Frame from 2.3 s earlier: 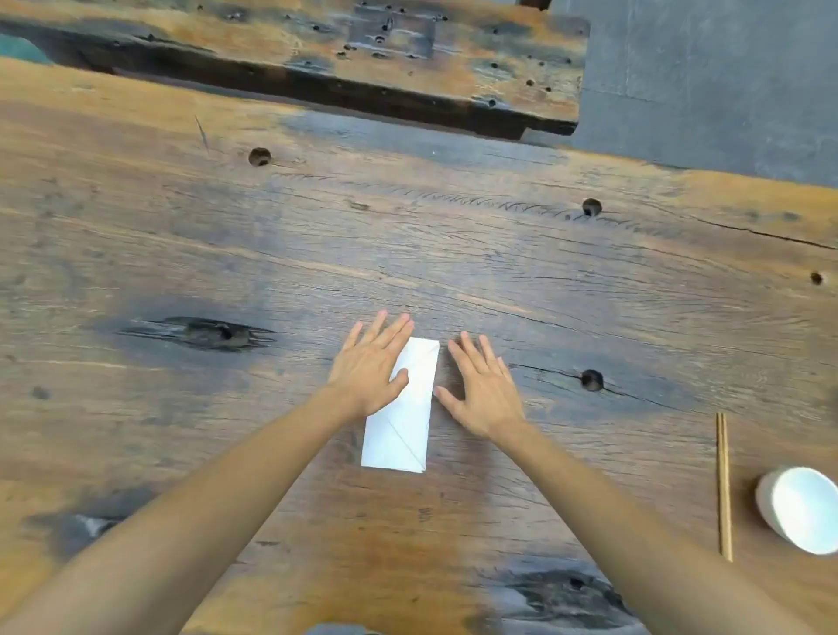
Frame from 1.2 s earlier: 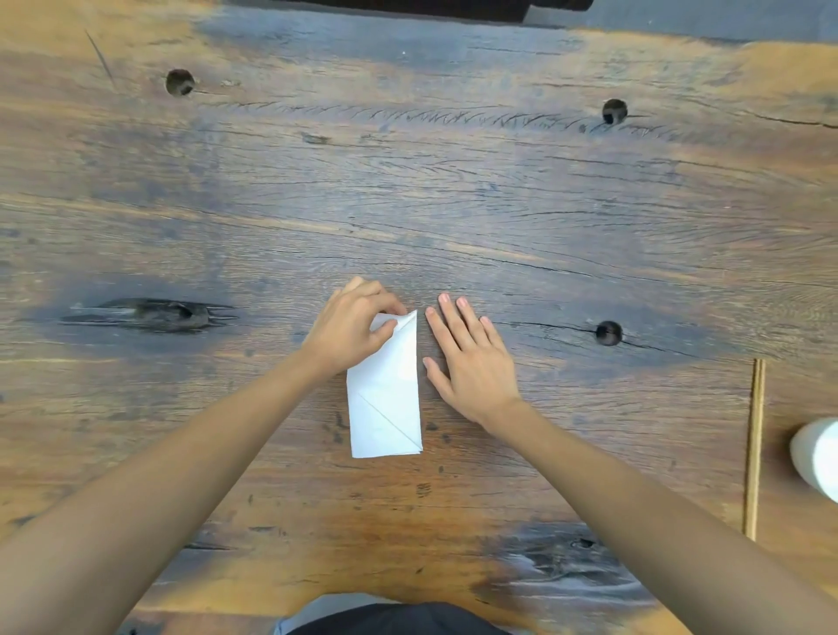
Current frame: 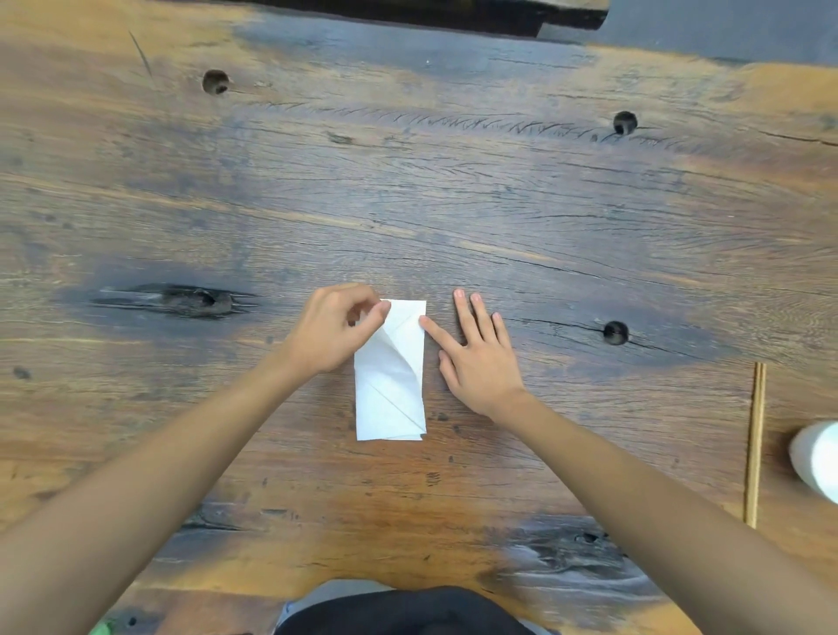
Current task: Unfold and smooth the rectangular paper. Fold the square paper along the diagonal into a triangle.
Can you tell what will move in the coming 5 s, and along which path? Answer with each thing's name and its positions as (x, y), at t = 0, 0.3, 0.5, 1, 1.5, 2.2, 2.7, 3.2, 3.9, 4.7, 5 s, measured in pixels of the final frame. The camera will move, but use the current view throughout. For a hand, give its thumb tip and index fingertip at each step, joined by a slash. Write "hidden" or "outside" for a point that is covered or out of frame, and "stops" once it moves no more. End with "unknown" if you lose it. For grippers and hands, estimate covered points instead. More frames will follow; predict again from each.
white paper napkin: (390, 372) (383, 371) (372, 372) (355, 364) (383, 358) (383, 358) (383, 358) (383, 358) (383, 358) (386, 361) (393, 374)
left hand: (385, 304)/(375, 322) (347, 332)/(349, 315) (324, 336)/(330, 298) (298, 321)/(304, 294) (360, 368)/(350, 316) (380, 392)/(353, 316) (366, 404)/(337, 328) (360, 407)/(327, 329) (335, 324)/(322, 290) (332, 314)/(329, 294) (358, 340)/(360, 323)
right hand: (444, 350)/(428, 312) (443, 349)/(427, 311) (443, 349)/(427, 311) (450, 346)/(446, 309) (393, 352)/(411, 312) (412, 350)/(432, 306) (429, 346)/(436, 305) (425, 348)/(436, 305) (452, 422)/(455, 376) (458, 451)/(451, 411) (456, 454)/(449, 411)

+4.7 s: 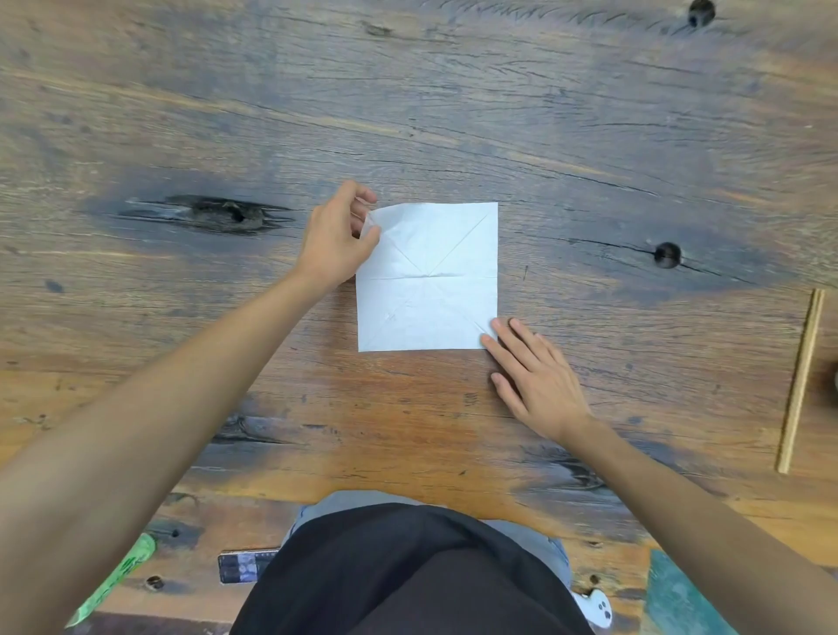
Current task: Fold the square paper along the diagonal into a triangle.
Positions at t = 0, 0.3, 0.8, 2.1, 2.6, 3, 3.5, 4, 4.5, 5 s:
white paper napkin: (428, 276) (440, 285) (472, 284) (464, 293) stops
left hand: (373, 225)/(368, 205) (404, 248)/(406, 231) (464, 332)/(477, 322) (482, 347)/(487, 336) (482, 347)/(488, 338) (480, 347)/(488, 334) stops
right hand: (497, 372)/(491, 333) (495, 375)/(489, 333) (518, 377)/(524, 331) (504, 376)/(503, 336) (503, 377)/(501, 337) (502, 376)/(507, 333) (502, 376)/(507, 336) (502, 376)/(504, 346) (503, 376)/(503, 347) (505, 376)/(502, 337)

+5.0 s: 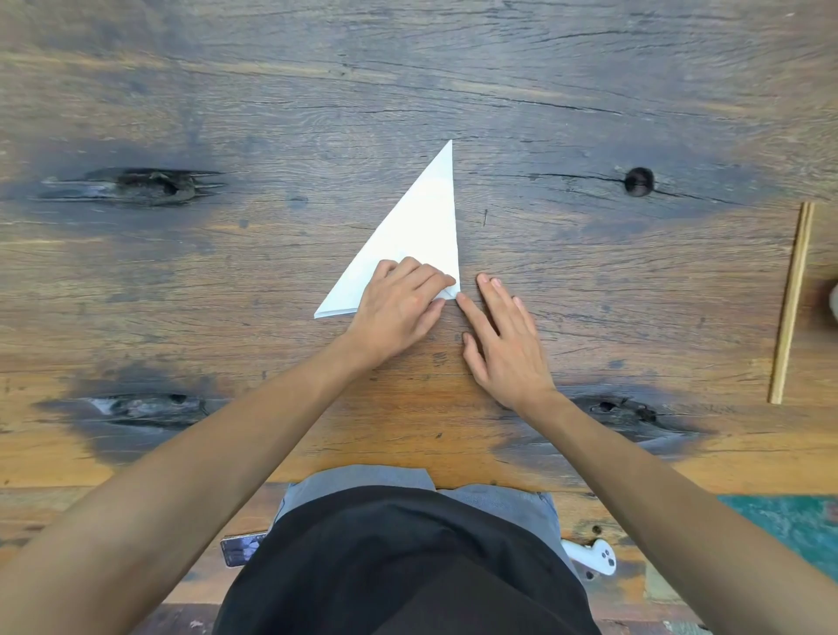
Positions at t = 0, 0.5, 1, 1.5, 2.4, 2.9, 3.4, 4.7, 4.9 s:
white paper napkin: (410, 242) (408, 243) (407, 244) (409, 265) stops
left hand: (440, 296)/(445, 282) (439, 296)/(445, 281) (437, 297)/(443, 280) (390, 308)/(392, 259) (441, 269)/(442, 217) (460, 197)/(461, 147) (407, 284)/(407, 234) (367, 338)/(354, 290) (368, 338)/(353, 289)
right hand: (473, 331)/(466, 290) (473, 331)/(464, 288) (473, 331)/(465, 288) (472, 330)/(465, 289) (473, 331)/(464, 288) (475, 330)/(467, 288) (473, 330)/(465, 289) (440, 220)/(417, 186) (471, 169)/(449, 131)

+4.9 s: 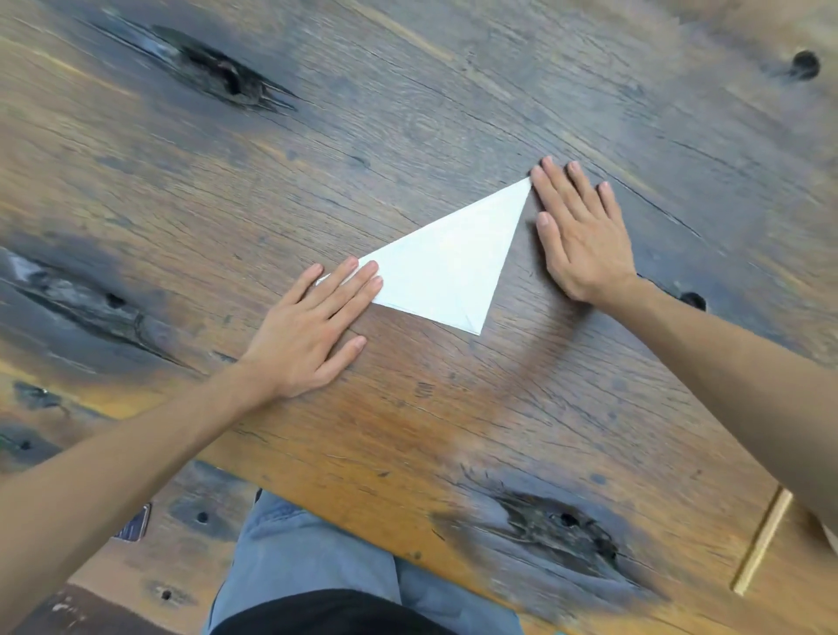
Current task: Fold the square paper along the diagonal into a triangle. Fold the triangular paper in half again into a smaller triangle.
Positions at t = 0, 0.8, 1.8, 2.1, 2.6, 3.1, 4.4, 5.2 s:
white paper napkin: (445, 266) (442, 262) (384, 254) (400, 264) (404, 275) (392, 278) stops
left hand: (360, 333)/(371, 275) (361, 335)/(367, 268) (344, 303)/(323, 254) (337, 302)/(326, 259) (339, 302)/(344, 251) (348, 312)/(358, 265) (346, 308)/(367, 270) (345, 307)/(367, 270)
right hand: (545, 215)/(538, 171) (513, 219)/(516, 204) (365, 293)/(364, 270) (355, 299)/(355, 275) (359, 313)/(350, 282) (404, 304)/(414, 259) (389, 289)/(406, 230) (388, 298)/(410, 236)

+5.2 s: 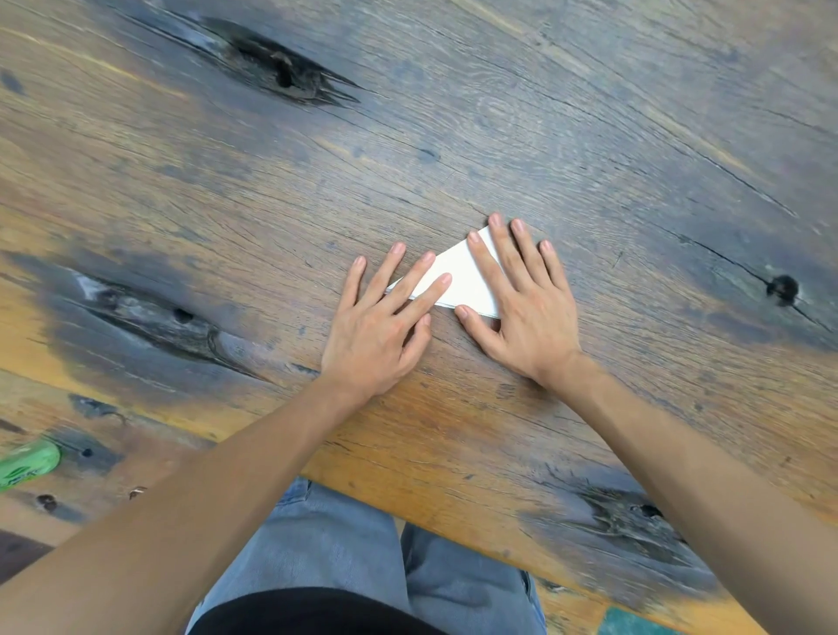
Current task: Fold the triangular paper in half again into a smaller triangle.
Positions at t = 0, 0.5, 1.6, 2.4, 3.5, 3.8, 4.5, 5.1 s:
white paper napkin: (466, 278) (466, 278) (466, 278) (477, 271) (481, 285) (479, 292) (648, 408) (788, 452)
left hand: (420, 310)/(442, 270) (417, 313)/(437, 270) (456, 306)/(479, 240) (464, 273)/(457, 226) (468, 277)/(465, 283) (450, 270)/(451, 274) (548, 359)/(555, 363) (780, 380)/(778, 379)
right hand: (464, 298)/(485, 231) (462, 302)/(482, 231) (499, 287)/(511, 227) (495, 258)/(515, 209) (497, 278)/(503, 250) (508, 302)/(511, 296) (697, 443)/(711, 447) (792, 492)/(786, 496)

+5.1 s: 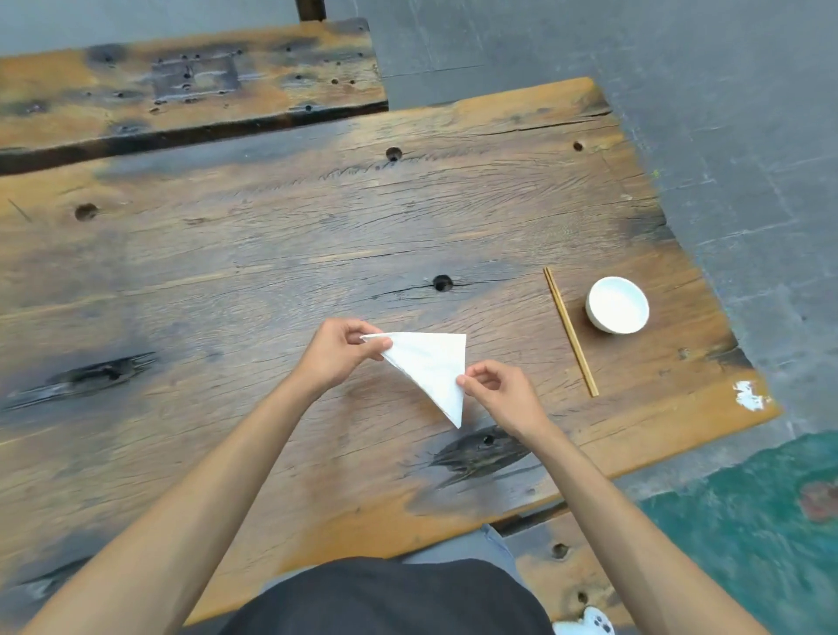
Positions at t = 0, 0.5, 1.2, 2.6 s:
white paper napkin: (433, 365) (502, 342) (532, 340) (526, 336)
left hand: (388, 344)/(386, 345) (468, 310)/(467, 309) (508, 303)/(504, 307) (499, 330)/(493, 300)
right hand: (458, 379)/(462, 382) (520, 362)/(527, 368) (550, 355)/(552, 366) (528, 381)/(531, 348)

